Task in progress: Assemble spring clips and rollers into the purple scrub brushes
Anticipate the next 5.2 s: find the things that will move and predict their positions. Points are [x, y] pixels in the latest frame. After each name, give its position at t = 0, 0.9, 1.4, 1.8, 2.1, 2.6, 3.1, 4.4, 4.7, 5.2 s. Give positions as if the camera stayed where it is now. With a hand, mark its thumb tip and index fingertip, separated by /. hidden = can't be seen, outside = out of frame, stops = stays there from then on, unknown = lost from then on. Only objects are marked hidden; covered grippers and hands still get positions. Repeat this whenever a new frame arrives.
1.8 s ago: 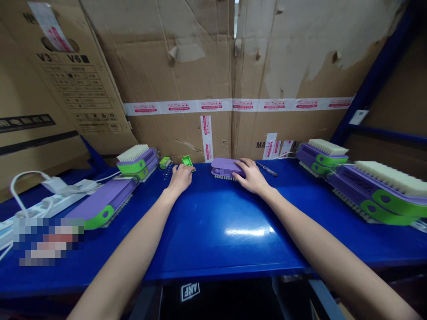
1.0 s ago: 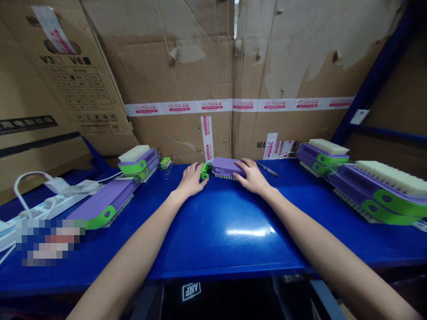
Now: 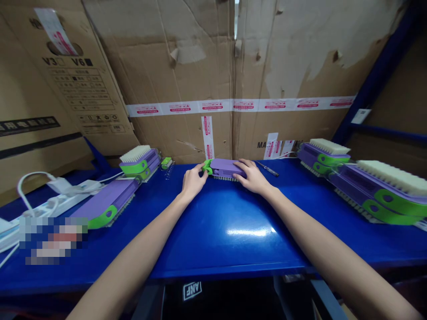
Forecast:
green plastic end cap: [207, 167] [212, 172] [210, 172] [209, 172] [208, 173] [206, 177] [209, 181] [209, 184] [208, 183] hidden
left hand: [207, 171]/[206, 164] [215, 181]/[211, 163] [215, 180]/[210, 164] [211, 178]/[208, 161] [211, 177]/[209, 165] [214, 187]/[213, 163] [212, 184]/[220, 164] [213, 184]/[221, 168] stops
right hand: [234, 174]/[233, 163] [233, 175]/[234, 164] [233, 178]/[232, 166] [232, 178]/[231, 167] [232, 178]/[231, 167] [232, 184]/[228, 167] [240, 180]/[229, 160] [239, 178]/[223, 165] stops

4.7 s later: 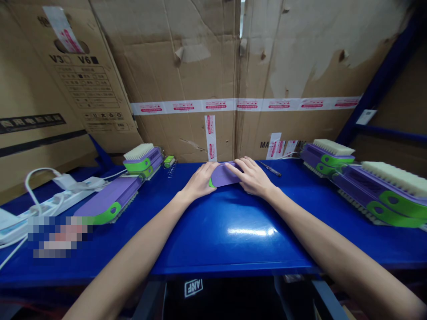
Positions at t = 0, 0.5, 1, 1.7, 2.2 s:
green plastic end cap: [211, 182] hidden hidden [216, 172] [218, 169]
left hand: [214, 184]/[223, 166] [217, 186]/[224, 167] [218, 183]/[216, 161] [218, 178]/[214, 161] [190, 167]/[193, 162]
right hand: [242, 178]/[225, 164] [239, 179]/[223, 165] [236, 181]/[228, 158] [235, 177]/[237, 155] [236, 175]/[239, 155]

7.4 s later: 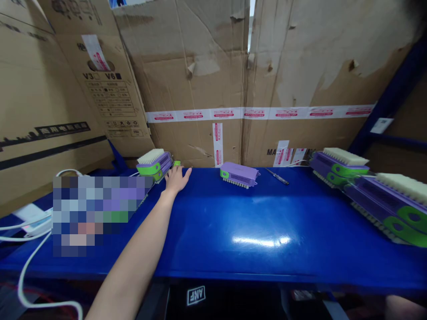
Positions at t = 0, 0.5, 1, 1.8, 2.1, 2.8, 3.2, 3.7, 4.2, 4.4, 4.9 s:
small flat green clip: [177, 164] [177, 164] [177, 164] [177, 164] [177, 164] [177, 164] [178, 164] [177, 163] [177, 163] [179, 163] [195, 165]
metal coil spring: hidden hidden hidden hidden hidden hidden [192, 170] [191, 170] [191, 170] [191, 170] [202, 173]
small white and green roller: hidden hidden hidden hidden hidden hidden hidden hidden [181, 167] [182, 167] [195, 171]
left hand: [190, 169]/[184, 168] [190, 169]/[184, 168] [190, 169]/[185, 168] [192, 170]/[186, 168] [191, 170]/[185, 168] [191, 171]/[183, 167] [190, 175]/[183, 168] [187, 175]/[180, 165] [186, 175]/[181, 166] [186, 175]/[181, 167] [198, 178]/[197, 169]

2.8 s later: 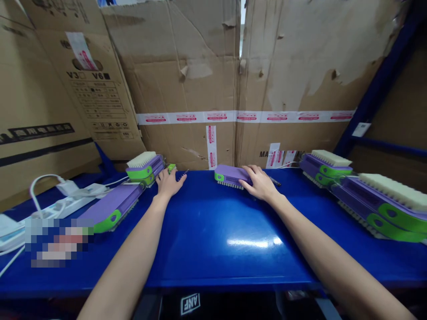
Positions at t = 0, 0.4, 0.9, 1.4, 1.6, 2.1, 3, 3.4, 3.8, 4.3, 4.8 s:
purple scrub brush: [234, 177] [232, 177] [233, 177] [233, 177] [233, 177] [234, 176] [235, 175] [237, 173] [241, 172] [233, 169] [233, 169]
green plastic end cap: [220, 177] [218, 177] [219, 176] [218, 176] [218, 176] [220, 175] [220, 175] [223, 172] [227, 172] [221, 169] [221, 169]
small flat green clip: [171, 167] [171, 167] [169, 167] [170, 167] [172, 167] [188, 169] [188, 168] [188, 168] [189, 169] [189, 170] [189, 173]
metal coil spring: hidden [185, 174] [185, 173] [184, 173] [184, 173] [196, 176] [201, 177] stops
small white and green roller: hidden hidden hidden [173, 170] [175, 170] [188, 174] stops
left hand: [184, 175]/[176, 170] [183, 178]/[176, 171] [180, 178]/[173, 169] [179, 178]/[174, 170] [180, 178]/[174, 170] [191, 181]/[190, 172] [198, 178]/[192, 177] [200, 180]/[194, 171] [200, 181]/[195, 172] [195, 178]/[189, 171] [195, 178]/[188, 174]
right hand: [240, 180]/[241, 168] [241, 184]/[239, 171] [241, 184]/[240, 172] [240, 183]/[239, 172] [241, 184]/[239, 172] [241, 183]/[240, 171] [242, 183]/[243, 169] [245, 182]/[246, 168] [250, 178]/[254, 166] [241, 182]/[243, 166] [242, 182]/[243, 167]

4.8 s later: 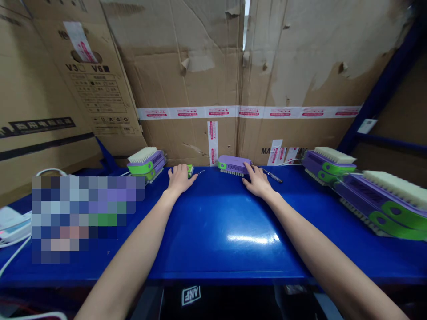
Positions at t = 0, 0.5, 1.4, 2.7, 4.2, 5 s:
small flat green clip: [190, 168] [190, 167] [189, 167] [191, 164] [230, 183] [228, 188]
metal coil spring: [200, 172] [200, 172] [200, 172] [200, 172] [200, 172] [215, 173]
left hand: [196, 174]/[189, 170] [196, 173]/[189, 170] [194, 173]/[188, 171] [196, 174]/[192, 168] [227, 190]/[231, 192] [211, 177]/[213, 170]
right hand: [244, 178]/[245, 163] [243, 178]/[245, 163] [243, 179]/[244, 163] [242, 179]/[244, 163] [240, 179]/[232, 171] [229, 181]/[229, 173]

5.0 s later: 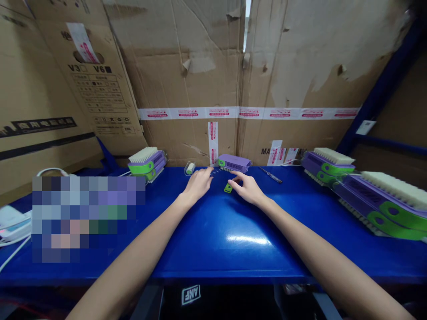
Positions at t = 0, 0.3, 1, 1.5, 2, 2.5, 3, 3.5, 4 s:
metal coil spring: [215, 173] [240, 169] [257, 166] [247, 175] [246, 171] [248, 171] [253, 174] [253, 172] [249, 176]
left hand: [211, 177]/[213, 170] [232, 182]/[232, 175] [218, 190]/[227, 182] [230, 192]/[224, 191] [225, 188]/[223, 183] [228, 182]/[229, 182] [231, 184]/[231, 183] [233, 180]/[233, 181] [231, 183]/[228, 179]
right hand: [229, 181]/[228, 173] [234, 169]/[231, 175] [249, 163]/[246, 171] [237, 176]/[239, 180] [237, 172]/[238, 175] [235, 173]/[236, 176] [229, 179]/[234, 178] [234, 175]/[239, 176] [228, 183]/[236, 178]

